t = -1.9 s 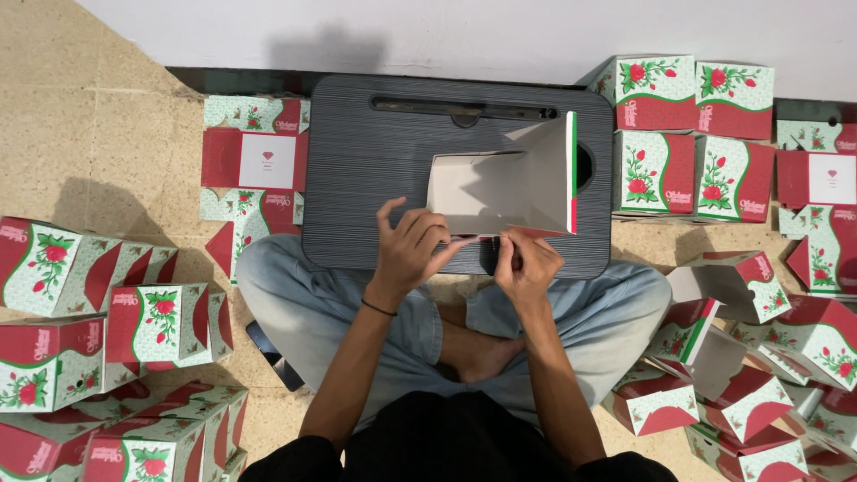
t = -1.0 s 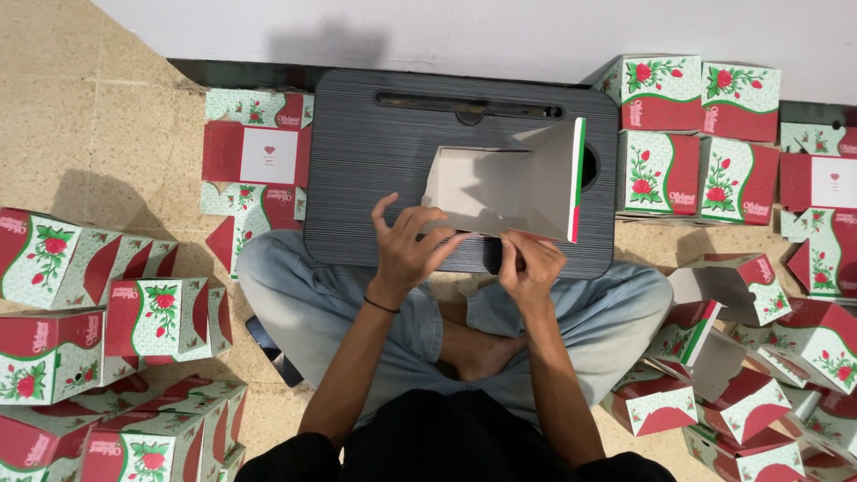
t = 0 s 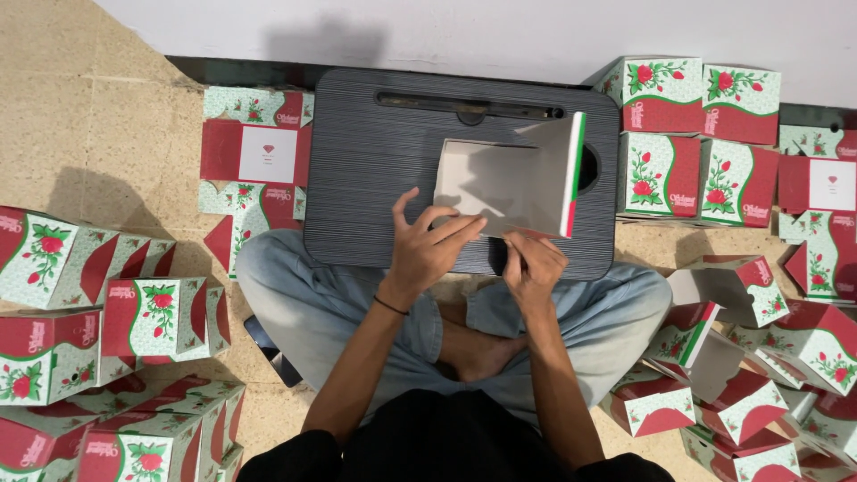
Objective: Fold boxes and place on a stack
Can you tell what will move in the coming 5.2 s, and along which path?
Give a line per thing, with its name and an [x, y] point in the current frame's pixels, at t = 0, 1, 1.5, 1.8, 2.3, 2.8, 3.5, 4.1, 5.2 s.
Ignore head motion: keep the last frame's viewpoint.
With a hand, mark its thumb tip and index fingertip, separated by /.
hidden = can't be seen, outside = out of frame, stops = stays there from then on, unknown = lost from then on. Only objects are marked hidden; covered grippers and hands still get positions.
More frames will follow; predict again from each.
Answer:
rose-patterned gift box with lid: [509, 181] [553, 183] [559, 192] [547, 199] [537, 192] [535, 190] [532, 191] [500, 192] [102, 347]
left hand: [478, 227]/[488, 220] [455, 223]/[469, 205] [525, 173]/[542, 129] [505, 221]/[500, 168] [488, 224]/[498, 201] [486, 228]/[499, 220] [495, 244]/[494, 217] [477, 268]/[469, 173] [147, 338]/[103, 380]
right hand: [509, 234]/[503, 235] [631, 236]/[633, 222] [637, 216]/[653, 178] [602, 229]/[606, 186] [565, 234]/[567, 215] [560, 235]/[561, 225] [559, 237]/[559, 226] [565, 235]/[585, 210] [540, 231]/[539, 224]

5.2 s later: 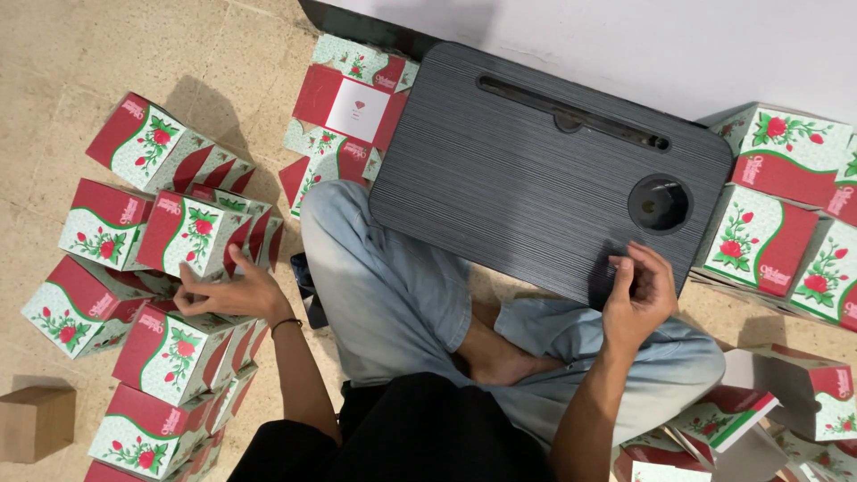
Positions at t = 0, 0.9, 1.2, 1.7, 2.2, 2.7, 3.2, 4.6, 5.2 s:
rose-patterned gift box with lid: [190, 237] [194, 237] [157, 218] [146, 209] stops
flat rose-patterned box blank: [345, 130] [345, 130] [345, 130] [345, 130] [345, 130] [347, 132] [333, 134] [525, 185] [516, 185]
closed rose-patterned gift box: [249, 228] [248, 223] [219, 214] [193, 207] stops
closed rose-patterned gift box: [270, 242] [269, 242] [243, 226] [217, 221] stops
left hand: [227, 242]/[183, 265] [297, 238]/[281, 230] [267, 219]/[253, 217] [291, 208]/[277, 215] [318, 202]/[301, 204] [291, 197]/[290, 199] [261, 183]/[258, 182] [374, 194]/[402, 177] [515, 267]/[543, 259]
right hand: [630, 256]/[631, 250] [636, 254]/[636, 247] [641, 253]/[640, 246] [640, 249]/[635, 244] [637, 246]/[631, 245] [637, 250]/[632, 246] [640, 249]/[633, 247] [619, 286]/[607, 261] [566, 306]/[580, 277]

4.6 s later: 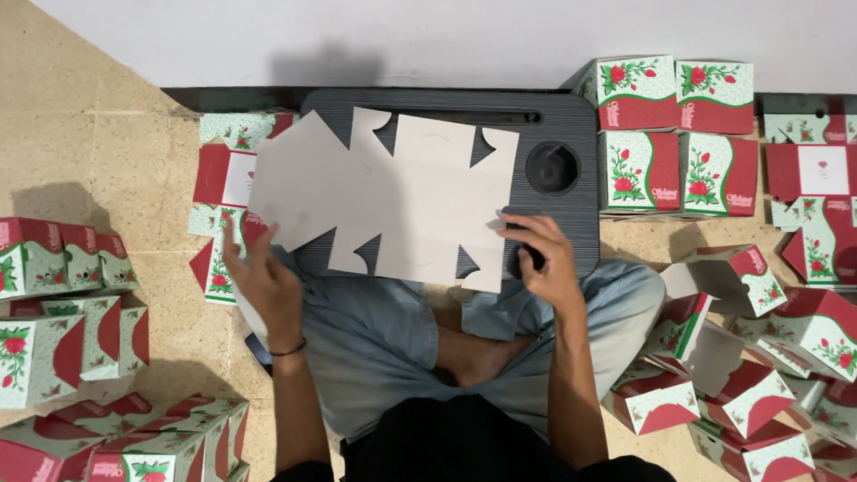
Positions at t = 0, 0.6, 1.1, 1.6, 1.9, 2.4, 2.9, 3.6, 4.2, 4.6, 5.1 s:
flat rose-patterned box blank: [388, 197] [384, 199] [381, 202] [375, 200] [376, 199] [380, 198] [375, 191] [376, 186] [390, 191] [473, 197] [474, 199]
left hand: [268, 252]/[286, 227] [427, 269]/[449, 253] [445, 283]/[449, 253] [463, 237]/[443, 243] [470, 231]/[449, 241] [401, 285]/[414, 250] [406, 220]/[375, 192] [407, 214]/[379, 195] [418, 220]/[386, 203] [478, 314]/[471, 239] [454, 260]/[473, 230]
right hand: [518, 253]/[497, 235] [476, 287]/[480, 258] [496, 267]/[481, 256] [483, 227]/[506, 213] [478, 229]/[506, 212] [502, 231]/[482, 233] [474, 228]/[480, 224] [451, 226]/[497, 202] [518, 233]/[543, 224] [605, 244]/[637, 251] [540, 249]/[538, 242]

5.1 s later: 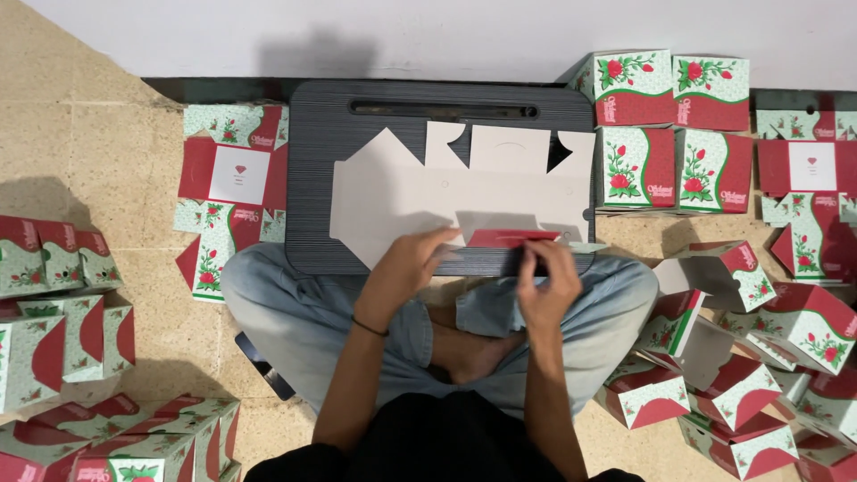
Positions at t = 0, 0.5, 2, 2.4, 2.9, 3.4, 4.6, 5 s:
flat rose-patterned box blank: [463, 198] [453, 181] [439, 177] [444, 177] [450, 176] [452, 175] [418, 191] [454, 288]
left hand: [443, 260]/[463, 230] [448, 220]/[419, 182] [378, 236]/[314, 209] [362, 241]/[328, 220] [351, 233]/[346, 206] [363, 251]/[336, 188] [444, 266]/[471, 217] [371, 311]/[381, 341]
right hand: [530, 249]/[528, 243] [453, 230]/[478, 209] [394, 241]/[430, 215] [415, 231]/[433, 219] [417, 230]/[428, 221] [418, 231]/[429, 222] [513, 294]/[509, 292] [569, 311]/[507, 292]

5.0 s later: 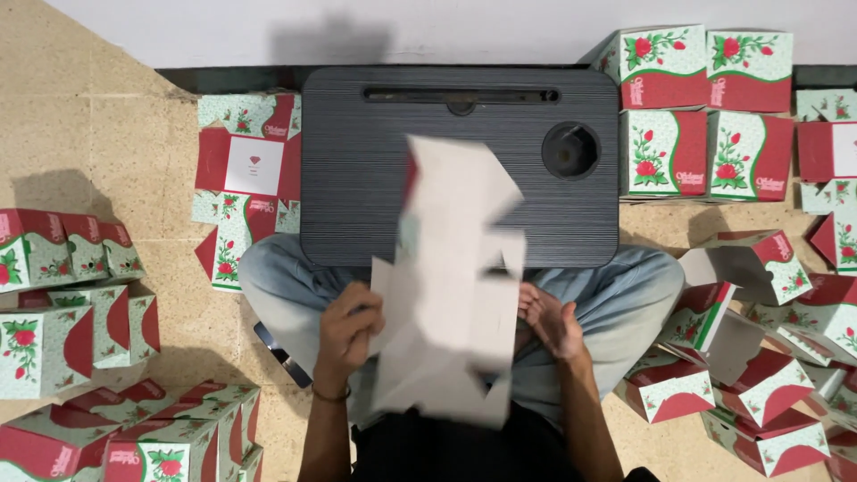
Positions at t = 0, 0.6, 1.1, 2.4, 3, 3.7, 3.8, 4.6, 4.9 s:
flat rose-patterned box blank: [453, 281] [470, 300] [547, 216] [533, 202] [526, 206] [499, 197] [499, 196] [451, 191] [426, 193]
left hand: [367, 305]/[378, 334] [352, 298]/[367, 319] [400, 286]/[433, 255] [430, 235]/[438, 230] [400, 244]/[429, 248] [427, 230]/[395, 220] [430, 227]/[400, 216] [379, 217]/[365, 206] [352, 221]/[363, 217]
right hand: [575, 304]/[512, 283] [528, 280]/[519, 277] [607, 249]/[598, 247] [457, 235]/[473, 232] [505, 292]/[481, 243] [466, 224]/[501, 197] [455, 227]/[495, 197] [467, 289]/[481, 233] [468, 239]/[464, 236]

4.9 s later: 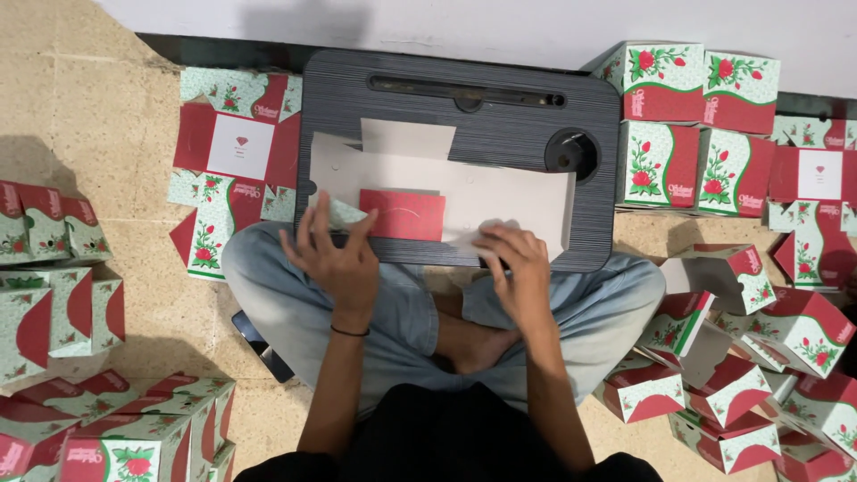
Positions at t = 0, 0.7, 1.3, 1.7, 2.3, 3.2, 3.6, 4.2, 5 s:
flat rose-patterned box blank: [443, 195] [442, 186] [442, 184] [408, 183] [397, 171] [402, 176] [500, 222] [528, 410] [386, 185]
left hand: [364, 219]/[375, 216] [447, 229]/[426, 230] [450, 224]/[432, 230] [412, 222]/[418, 217] [445, 224]/[422, 214] [444, 246]/[425, 241] [315, 296]/[335, 297] [429, 398]/[455, 316] [419, 249]/[424, 260]
right hand: [483, 244]/[479, 242] [471, 240]/[490, 220] [468, 237]/[491, 225] [482, 277]/[489, 253] [468, 222]/[506, 207] [519, 234]/[531, 239] [642, 267]/[643, 265] [663, 293]/[656, 275] [638, 279]/[622, 249]

